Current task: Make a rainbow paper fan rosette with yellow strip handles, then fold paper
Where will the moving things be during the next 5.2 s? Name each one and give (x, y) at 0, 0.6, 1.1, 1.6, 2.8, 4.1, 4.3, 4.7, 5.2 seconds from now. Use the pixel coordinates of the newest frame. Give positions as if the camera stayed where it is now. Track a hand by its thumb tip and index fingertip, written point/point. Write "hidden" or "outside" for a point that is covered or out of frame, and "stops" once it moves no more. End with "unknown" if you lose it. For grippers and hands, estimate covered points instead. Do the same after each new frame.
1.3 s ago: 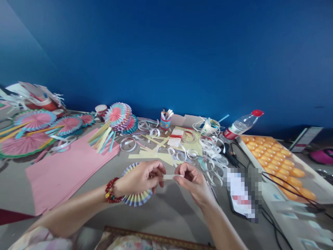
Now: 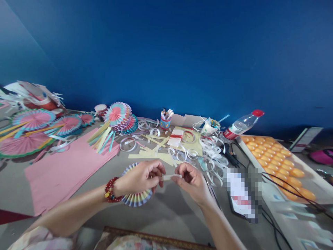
yellow paper strip: hidden hidden hidden (164, 181) (168, 195) (132, 167) (134, 170) (154, 184) (153, 186)
piece of white double-sided tape: (170, 177) (171, 176) (179, 176) (176, 181) (181, 206) (180, 198) stops
left hand: (158, 180)/(163, 176) (162, 178)/(163, 174) (157, 179)/(163, 170) (161, 184)/(165, 178) (163, 193)/(164, 195) (159, 189)/(165, 192) (160, 188)/(164, 191) (162, 187)/(163, 189) (159, 189)/(162, 190)
right hand: (172, 177)/(183, 180) (171, 175)/(182, 180) (182, 175)/(186, 174) (169, 184)/(172, 183) (176, 204)/(171, 200) (173, 195)/(172, 197) stops

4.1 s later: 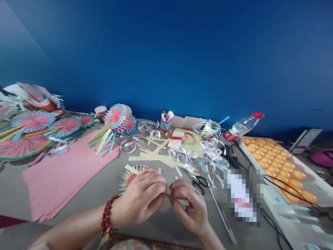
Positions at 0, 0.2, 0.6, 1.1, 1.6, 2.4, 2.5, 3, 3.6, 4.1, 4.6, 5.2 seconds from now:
yellow paper strip: (133, 170) (135, 173) (156, 188) (154, 190) (153, 191) (154, 194) (127, 180) (126, 180) (153, 192) (156, 192) (155, 192) (155, 188)
piece of white double-sided tape: (182, 202) (183, 203) (183, 204) (182, 204) (182, 200) (183, 199) (183, 199) (182, 198) (179, 193) (179, 193) (178, 192) (176, 187)
left hand: (161, 193)/(167, 196) (162, 192)/(166, 195) (164, 190)/(165, 193) (161, 193)/(164, 194) (160, 193)/(162, 195) (163, 193)/(164, 195) (162, 192)/(164, 194) (161, 191)/(166, 193) (161, 191)/(165, 195) (161, 196)/(165, 192) (165, 192)/(164, 195) (165, 189)/(160, 193)
right hand: (174, 199)/(173, 201) (175, 198)/(173, 202) (174, 200)/(173, 203) (174, 198)/(173, 202) (172, 198)/(174, 201) (174, 197)/(174, 198) (174, 196)/(174, 198) (175, 197)/(173, 198) (173, 196)/(172, 179) (173, 194)/(171, 179) (173, 194)/(170, 177) (171, 192)/(171, 172)

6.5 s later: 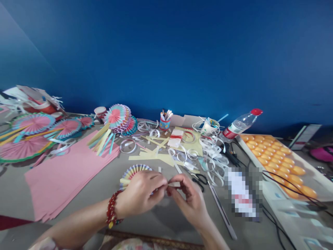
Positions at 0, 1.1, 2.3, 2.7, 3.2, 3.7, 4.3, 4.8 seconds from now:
yellow paper strip: (151, 183) (125, 178) (126, 177) (126, 178) (145, 178) (164, 177) (163, 177) (132, 158)
left hand: (163, 186)/(162, 192) (166, 189)/(163, 193) (166, 188)/(163, 192) (163, 181)/(167, 183) (161, 166)/(164, 173) (163, 174)/(170, 165) (162, 178)/(158, 186) (155, 168)/(156, 166)
right hand: (172, 188)/(170, 185) (176, 188)/(174, 190) (171, 183)/(174, 192) (173, 178)/(172, 185) (191, 179)/(185, 174) (176, 183)/(167, 180) (179, 183)/(169, 180) (174, 180)/(170, 187)

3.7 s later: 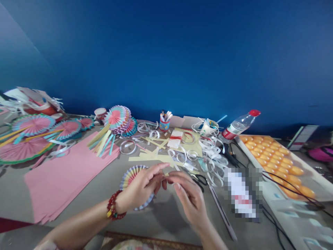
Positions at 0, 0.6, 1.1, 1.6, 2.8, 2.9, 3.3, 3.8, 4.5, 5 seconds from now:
yellow paper strip: (164, 177) (163, 177) (132, 159) stops
piece of white double-sided tape: hidden hidden hidden (168, 197) (163, 186) (164, 186) (168, 183) (173, 178) (180, 172) (184, 159)
left hand: (163, 175)/(170, 165) (162, 178)/(159, 187) (155, 169)/(156, 167) (168, 203)/(172, 196) (158, 183)/(155, 188) (157, 183)/(155, 189) (160, 181)/(160, 186) (162, 174)/(166, 175) (162, 146)/(162, 148) (161, 141)/(164, 143)
right hand: (176, 183)/(167, 181) (179, 184)/(170, 180) (174, 181)/(170, 188) (166, 196)/(167, 198) (175, 190)/(175, 188) (171, 192)/(173, 190) (175, 182)/(176, 186) (179, 182)/(178, 186) (181, 176)/(179, 177) (189, 166)/(188, 158)

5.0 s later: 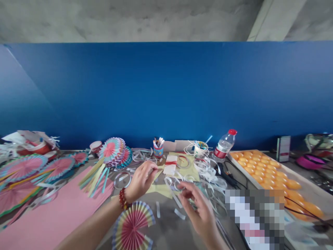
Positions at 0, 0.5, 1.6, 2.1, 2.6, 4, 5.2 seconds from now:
yellow paper strip: (160, 167) (170, 194) stops
left hand: (154, 170)/(157, 172) (169, 198)/(169, 192) (168, 204)/(171, 202) (170, 200)/(171, 200) (170, 200)/(171, 200) (171, 200)/(171, 201) (167, 200)/(171, 199)
right hand: (183, 195)/(180, 186) (179, 190)/(181, 175) (175, 192)/(180, 197) (174, 192)/(181, 197) (174, 193)/(181, 198) (174, 194)/(181, 198) (175, 192)/(176, 196)

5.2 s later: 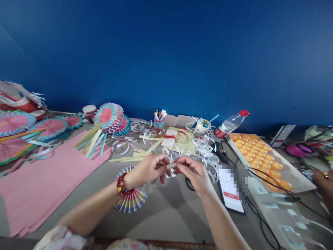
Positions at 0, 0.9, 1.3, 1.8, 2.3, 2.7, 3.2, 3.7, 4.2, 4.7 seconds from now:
yellow paper strip: (170, 166) (169, 166) (169, 166) (170, 165) (171, 164) (171, 169) (173, 169) (173, 175) (173, 183) (173, 184)
left hand: (167, 169)/(170, 168) (164, 170)/(170, 169) (165, 171)/(170, 170) (173, 166)/(168, 169) (170, 168)/(167, 169) (173, 172)/(169, 174) (174, 173)/(174, 169) (168, 175)/(170, 177) (172, 173)/(172, 174) (169, 182)/(170, 184)
right hand: (177, 163)/(176, 167) (177, 163)/(176, 167) (176, 163)/(176, 167) (176, 165)/(175, 168) (182, 165)/(179, 164) (175, 169)/(178, 175) (177, 170)/(181, 176) (177, 175)/(178, 178) (183, 188)/(176, 188) (178, 189)/(173, 188)

